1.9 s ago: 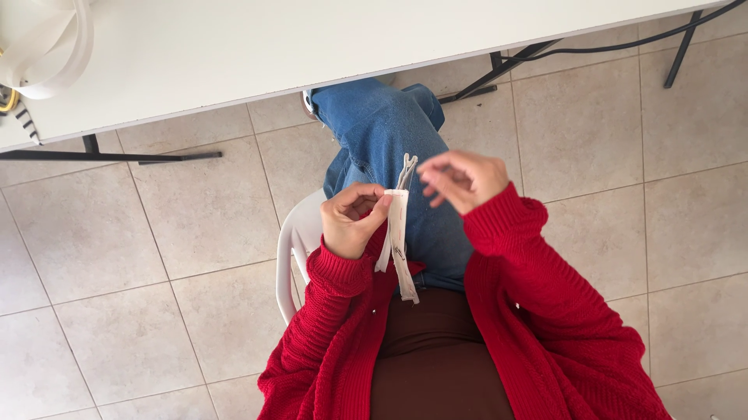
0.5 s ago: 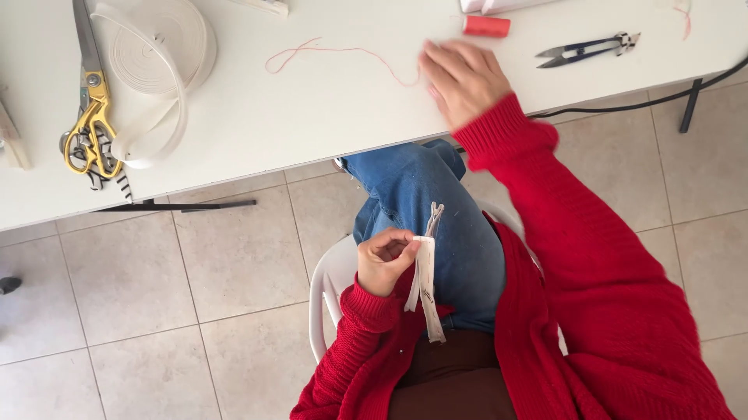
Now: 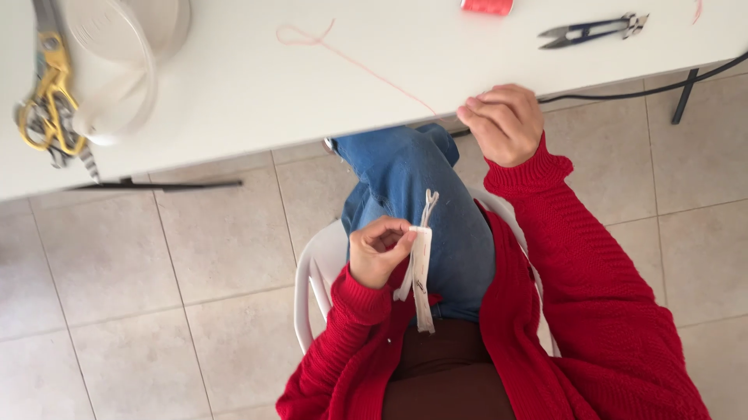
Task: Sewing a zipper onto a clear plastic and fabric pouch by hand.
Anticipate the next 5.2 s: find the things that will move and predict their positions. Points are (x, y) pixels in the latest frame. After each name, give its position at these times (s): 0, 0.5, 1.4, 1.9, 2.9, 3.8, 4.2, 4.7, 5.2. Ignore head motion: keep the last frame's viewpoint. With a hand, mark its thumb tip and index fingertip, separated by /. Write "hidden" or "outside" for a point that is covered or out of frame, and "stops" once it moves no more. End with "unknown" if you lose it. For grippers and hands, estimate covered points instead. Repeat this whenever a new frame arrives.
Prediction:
clear plastic pouch with white trim and zipper: (420, 258) (418, 259) (404, 239) (424, 249) stops
needle with red thread: (368, 71) (413, 102) (565, 167) (474, 224) (432, 240) (422, 260) (419, 272) (419, 274) (414, 265)
left hand: (414, 236)/(411, 232) (417, 238)/(414, 235) (465, 255)/(466, 256) (476, 248)/(471, 185) (422, 244)/(439, 248) (416, 260)/(423, 265) (409, 280)/(412, 283) (416, 283)/(417, 287) (404, 262)/(417, 268)
right hand: (458, 105)/(462, 111) (511, 155)/(505, 146) (620, 185)/(635, 181) (484, 223)/(485, 225) (430, 244)/(434, 243) (421, 266)/(425, 262) (427, 267)/(431, 269) (425, 273)/(429, 275) (426, 262)/(426, 266)

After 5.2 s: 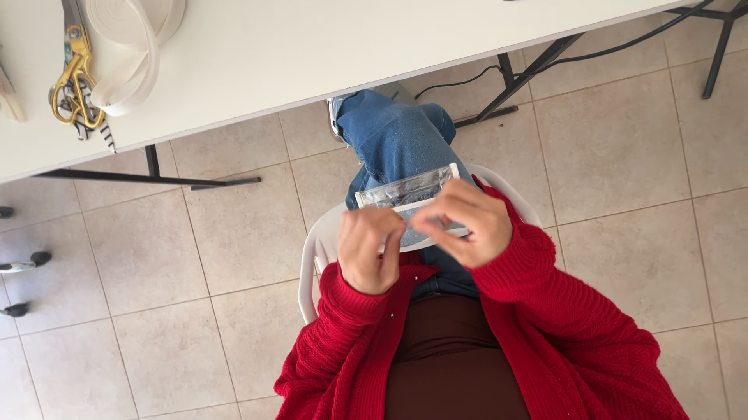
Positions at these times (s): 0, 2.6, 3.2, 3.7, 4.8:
clear plastic pouch with white trim and zipper: (408, 207) (411, 211) (423, 230) (438, 254) (428, 269)
needle with red thread: (408, 223) hidden hidden (456, 218) (459, 219)
left hand: (397, 219)/(409, 224) (458, 239)/(455, 221) (425, 246)/(424, 244) (437, 259)/(437, 254) (438, 243)/(443, 239)
right hand: (418, 218)/(417, 222) (549, 228)/(552, 205) (462, 270)/(463, 220) (462, 269)/(459, 248) (461, 254)/(467, 253)

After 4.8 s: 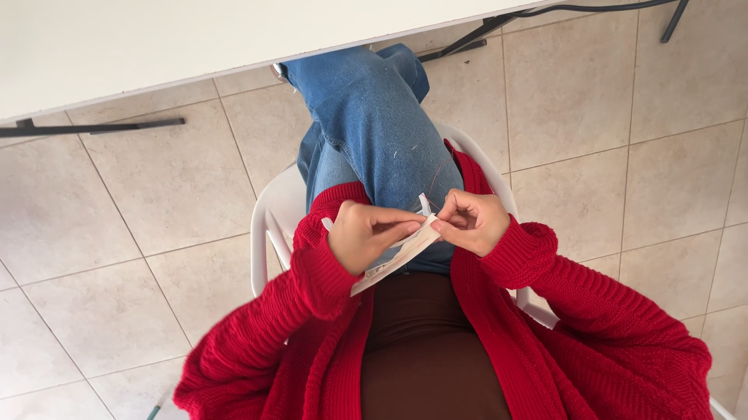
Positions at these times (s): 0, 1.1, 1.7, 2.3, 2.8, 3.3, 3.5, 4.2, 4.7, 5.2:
needle with red thread: (435, 187) (436, 190) (446, 201) (431, 202) (433, 188) (432, 189) (430, 189) (432, 190) (427, 224) (525, 237)
left hand: (414, 225)/(421, 220) (423, 231)/(423, 226) (424, 226)/(423, 222) (422, 232)/(420, 230) (422, 234)/(420, 231) (423, 235)/(420, 232) (422, 237)/(420, 234) (422, 239)/(421, 235) (423, 235)/(421, 232) (427, 234)/(428, 231)
right hand: (436, 228)/(442, 226) (436, 226)/(436, 221) (471, 183)/(450, 190) (442, 207)/(433, 212) (437, 200)/(431, 209) (436, 204)/(432, 214) (435, 210)/(431, 219) (434, 210)/(430, 215) (431, 227)/(430, 234) (548, 274)/(541, 270)

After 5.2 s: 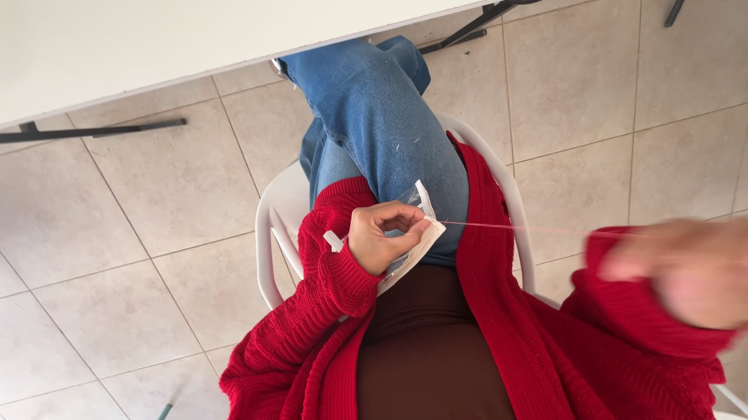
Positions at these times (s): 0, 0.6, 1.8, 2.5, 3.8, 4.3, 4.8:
needle with red thread: (520, 229) (460, 216) (432, 177) (434, 177) (466, 241) (464, 236) (461, 231)
left hand: (425, 229)/(425, 226) (426, 230)/(424, 226) (429, 232)/(428, 228) (435, 243)/(434, 239) (433, 235)/(432, 231) (435, 233)/(432, 227) (438, 236)/(435, 233)
right hand: (544, 265)/(537, 261) (509, 219)/(494, 205) (442, 208)/(439, 211) (441, 220)/(440, 223) (550, 272)/(502, 269) unknown

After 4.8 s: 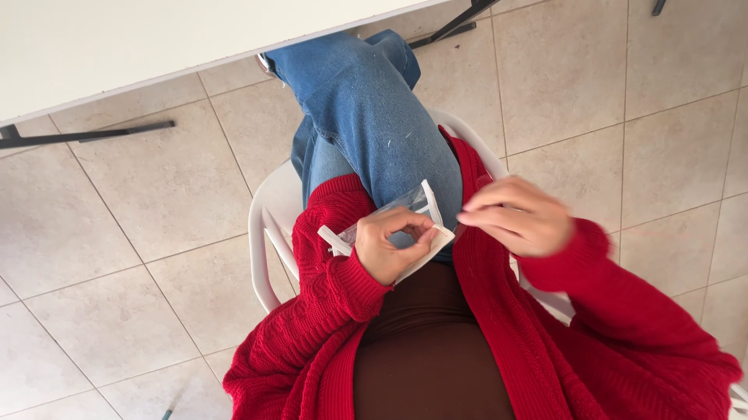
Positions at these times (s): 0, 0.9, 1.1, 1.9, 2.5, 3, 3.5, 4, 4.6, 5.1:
needle with red thread: (457, 226) (445, 199) (449, 188) (442, 221) (501, 332) (481, 295) (462, 261) (444, 229) (439, 224) (438, 222)
right hand: (480, 215)/(468, 221) (442, 212)/(440, 222) (443, 215)/(439, 219) (448, 241)/(446, 234) outside unknown

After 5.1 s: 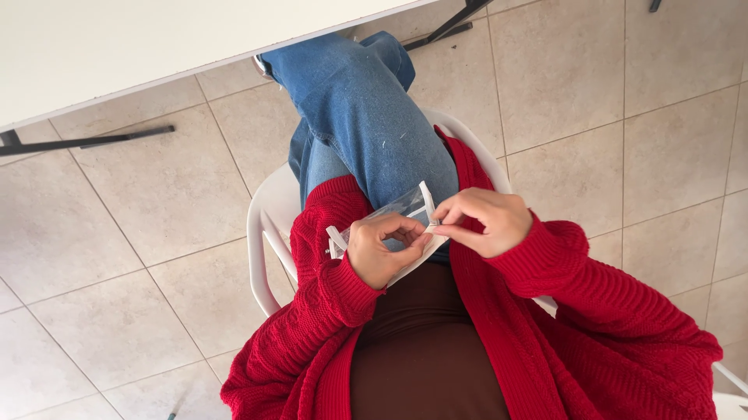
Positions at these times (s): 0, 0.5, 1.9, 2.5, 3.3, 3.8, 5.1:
needle with red thread: (435, 220) (433, 220) (441, 242) (441, 241) (449, 240) (441, 227) (485, 175)
right hand: (435, 222)/(448, 223) (434, 220)/(446, 228) (446, 241)/(453, 250) (448, 238)/(456, 248) (459, 250)/(461, 242) (438, 217)/(436, 213) (524, 127)/(527, 119)

